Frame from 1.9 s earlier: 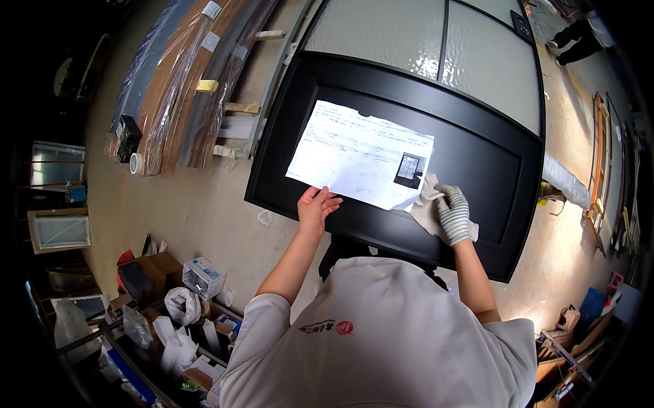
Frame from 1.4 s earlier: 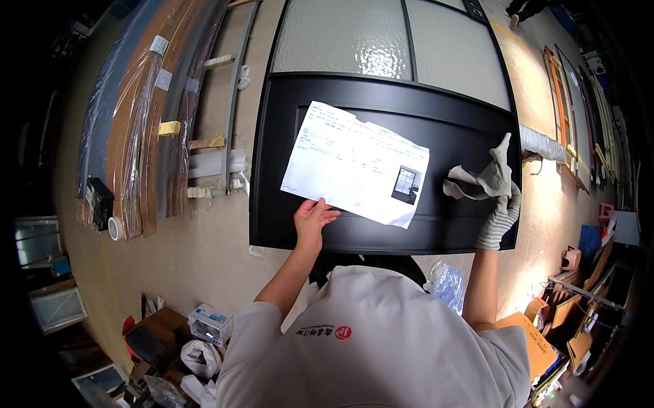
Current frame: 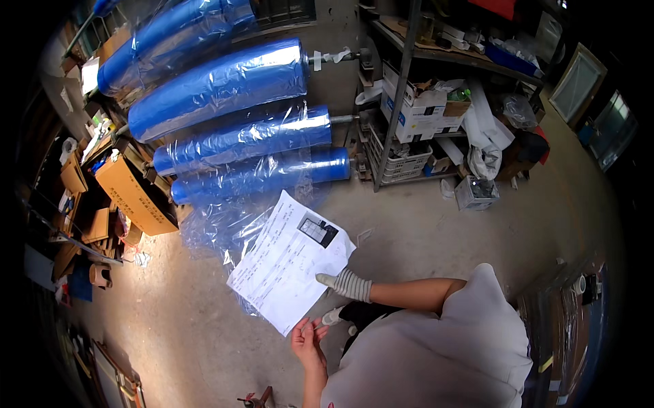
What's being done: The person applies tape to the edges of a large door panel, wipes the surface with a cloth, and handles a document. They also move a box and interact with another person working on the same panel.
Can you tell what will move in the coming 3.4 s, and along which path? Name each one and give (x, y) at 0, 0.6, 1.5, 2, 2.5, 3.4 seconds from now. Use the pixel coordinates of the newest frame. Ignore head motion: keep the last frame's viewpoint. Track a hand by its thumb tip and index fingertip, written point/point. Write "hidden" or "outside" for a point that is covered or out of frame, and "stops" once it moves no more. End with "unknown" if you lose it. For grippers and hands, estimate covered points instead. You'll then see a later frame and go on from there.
white printed paper sheet: (290, 261) (512, 114) (529, 38) (529, 47) (515, 36) (515, 36)
left hand: (305, 327)/(306, 323) (338, 275)/(342, 274) (394, 178)/(395, 179) stops
right hand: (317, 277)/(314, 269) (505, 127)/(496, 128) (506, 30)/(506, 37) (531, 63)/(539, 71) (512, 39)/(513, 37) (493, 52)/(494, 52)

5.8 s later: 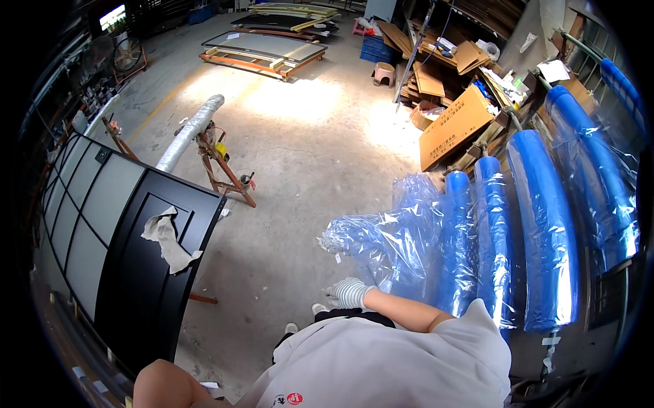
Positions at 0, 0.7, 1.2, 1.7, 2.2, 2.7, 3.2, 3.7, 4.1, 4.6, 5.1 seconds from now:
white printed paper sheet: hidden hidden hidden hidden outside (418, 340) (416, 226) (390, 150) (386, 111) (403, 106) (431, 87)
right hand: (332, 301)/(336, 295) (411, 396)/(415, 396) unknown

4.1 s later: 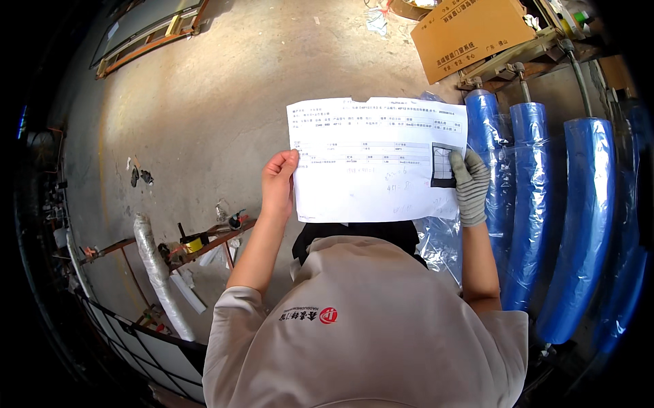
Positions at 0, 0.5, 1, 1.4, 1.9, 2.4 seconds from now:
white printed paper sheet: (376, 160) (390, 61) outside outside outside outside
left hand: (293, 153)/(301, 155) (348, 57)/(349, 59) outside outside outside outside
right hand: (454, 153)/(447, 154) (445, 56)/(440, 60) outside outside outside outside

